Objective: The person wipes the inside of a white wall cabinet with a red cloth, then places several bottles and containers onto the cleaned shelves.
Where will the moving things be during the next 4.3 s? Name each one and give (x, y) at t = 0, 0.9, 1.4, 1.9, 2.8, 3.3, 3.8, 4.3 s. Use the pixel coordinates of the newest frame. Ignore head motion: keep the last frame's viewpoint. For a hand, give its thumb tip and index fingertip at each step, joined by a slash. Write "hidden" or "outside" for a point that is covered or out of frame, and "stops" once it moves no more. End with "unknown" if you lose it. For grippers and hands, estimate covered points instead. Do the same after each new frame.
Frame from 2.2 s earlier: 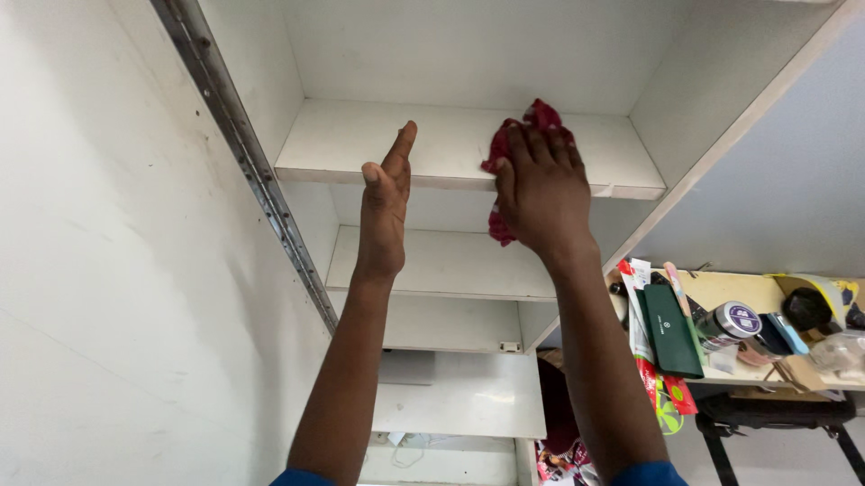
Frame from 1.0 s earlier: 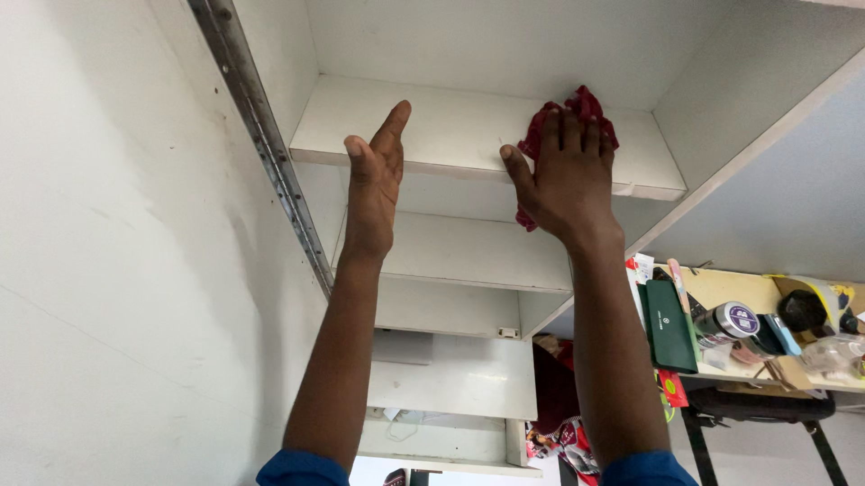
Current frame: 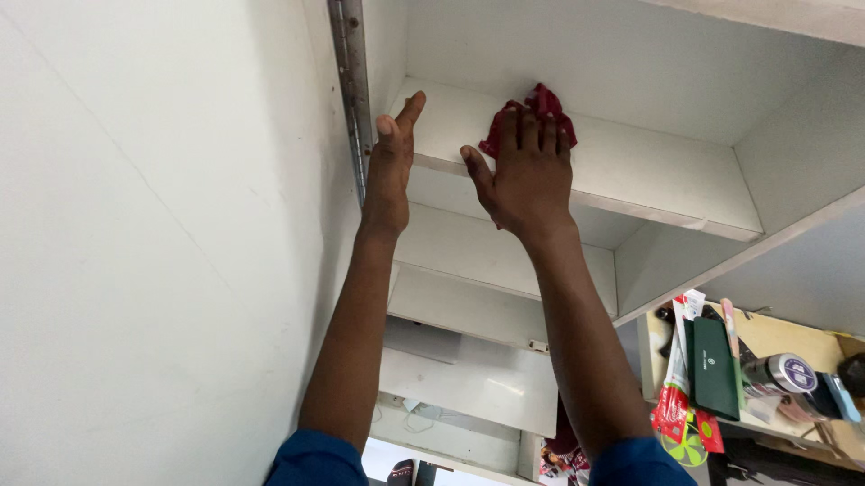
red cloth with white stripes: (530, 128) (537, 150) (780, 187) outside (789, 16) (841, 70) (749, 50) (588, 27)
left hand: (379, 130)/(415, 93) (448, 145)/(497, 105) (573, 142)/(675, 62) (632, 9)/outside outside outside outside outside
right hand: (469, 150)/(516, 111) (558, 154)/(554, 123) (850, 180)/(847, 144) outside outside outside outside/(722, 3) outside

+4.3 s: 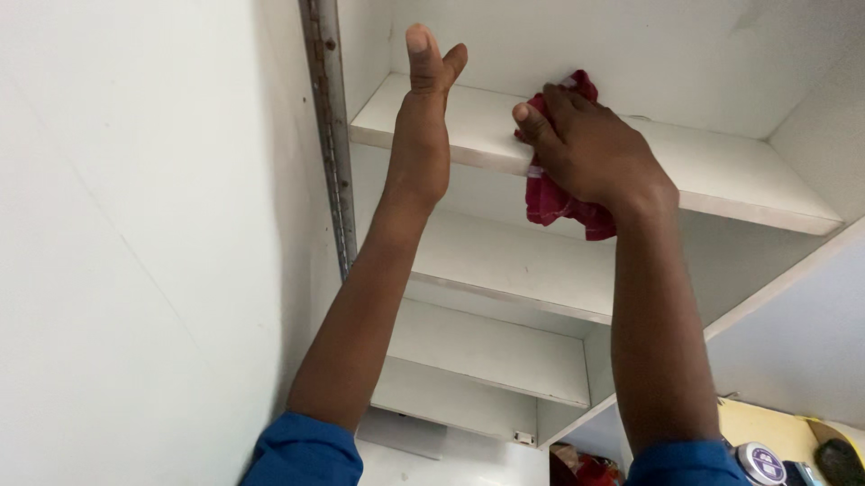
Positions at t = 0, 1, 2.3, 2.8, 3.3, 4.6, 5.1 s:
red cloth with white stripes: (562, 169) (547, 164) (825, 369) (805, 455) outside outside hidden
left hand: (410, 63)/(444, 37) (395, 83)/(436, 42) (540, 307)/(600, 230) (566, 384)/(598, 304) (572, 457)/(610, 382) outside outside
right hand: (525, 103)/(542, 126) (528, 124)/(540, 93) (835, 363)/(804, 320) (798, 444)/(775, 406) outside/(760, 456) outside outside

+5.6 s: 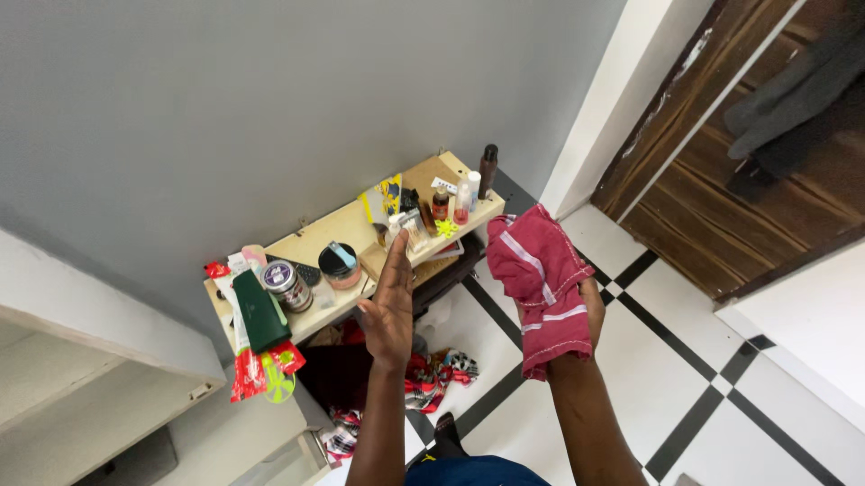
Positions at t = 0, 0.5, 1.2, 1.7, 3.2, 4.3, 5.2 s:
red cloth with white stripes: (541, 283) (504, 169) (482, 88) (438, 126) (431, 171) stops
left hand: (357, 304)/(398, 236) (376, 185)/(403, 151) (421, 126)/(418, 113) (403, 143)/(401, 136) (402, 162)/(401, 155) (428, 130)/(422, 118) (495, 136)/(480, 122)
right hand: (581, 263)/(554, 237) (535, 153)/(512, 139) (493, 79)/(472, 80) (447, 117)/(437, 122) (443, 138)/(436, 153) (500, 63)/(475, 76) (574, 66)/(543, 78)

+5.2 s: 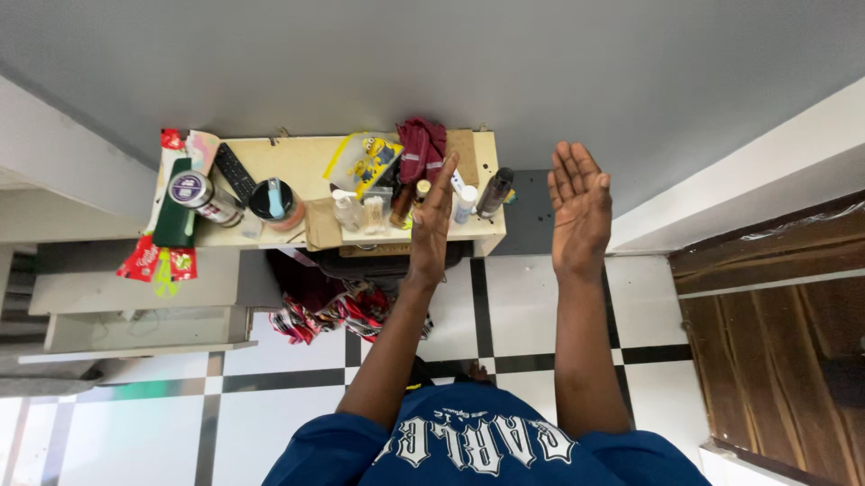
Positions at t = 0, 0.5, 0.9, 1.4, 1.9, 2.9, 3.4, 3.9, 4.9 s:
brown spray bottle with black cap: (495, 193) (495, 193) (490, 197) (503, 193) (572, 201) outside outside outside outside
left hand: (415, 216)/(448, 158) (461, 250)/(469, 200) (455, 243)/(464, 204) (464, 242)/(477, 201) (490, 272)/(500, 198) outside outside outside outside
right hand: (606, 178)/(579, 145) (523, 203)/(536, 175) (483, 204)/(509, 177) (493, 200)/(510, 183) (586, 198)/(567, 164) outside/(339, 442) outside outside outside

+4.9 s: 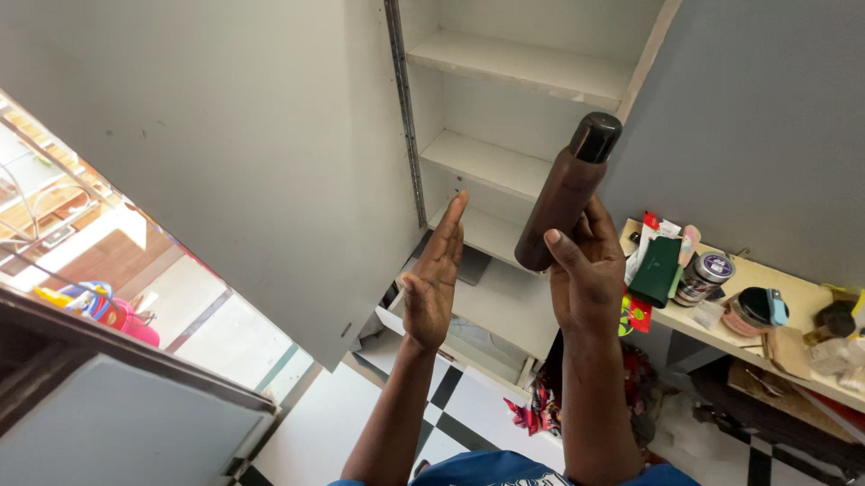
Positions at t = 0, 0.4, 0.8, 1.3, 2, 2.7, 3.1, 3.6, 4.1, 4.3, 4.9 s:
brown spray bottle with black cap: (566, 193) (502, 154) (455, 76) outside outside outside outside outside outside stops
left hand: (404, 278)/(457, 203) (360, 217)/(426, 158) (341, 152)/(397, 103) (331, 77)/(373, 21) (305, 17)/outside (296, 0)/outside outside outside outside (315, 9)/outside (357, 67)/(394, 31)
right hand: (552, 235)/(573, 189) (506, 198)/(524, 164) (476, 122)/(490, 93) (437, 46)/(456, 18) outside outside outside outside outside outside (471, 48)/(491, 21)

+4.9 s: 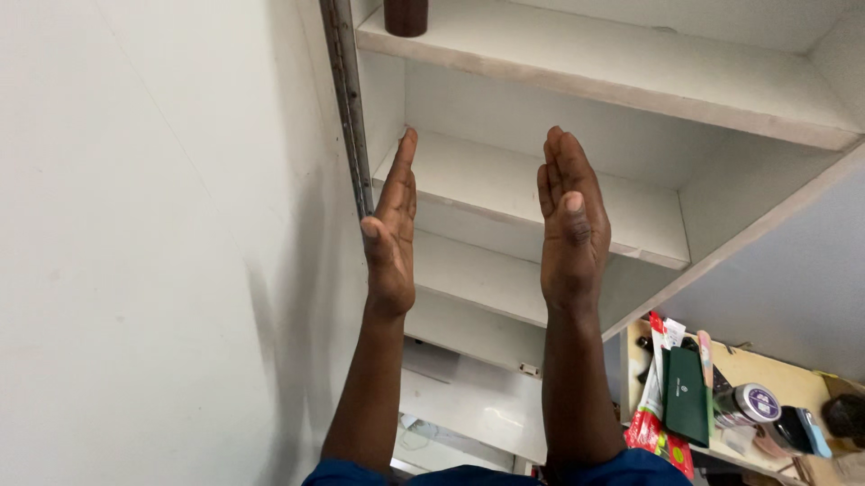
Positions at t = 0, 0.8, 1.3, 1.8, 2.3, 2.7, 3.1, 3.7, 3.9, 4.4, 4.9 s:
left hand: (364, 230)/(407, 137) (415, 460)/(467, 310) outside/(569, 407) outside outside outside outside outside outside outside outside
right hand: (575, 201)/(570, 137) (686, 439)/(655, 328) outside/(776, 479) outside outside outside outside outside outside outside outside

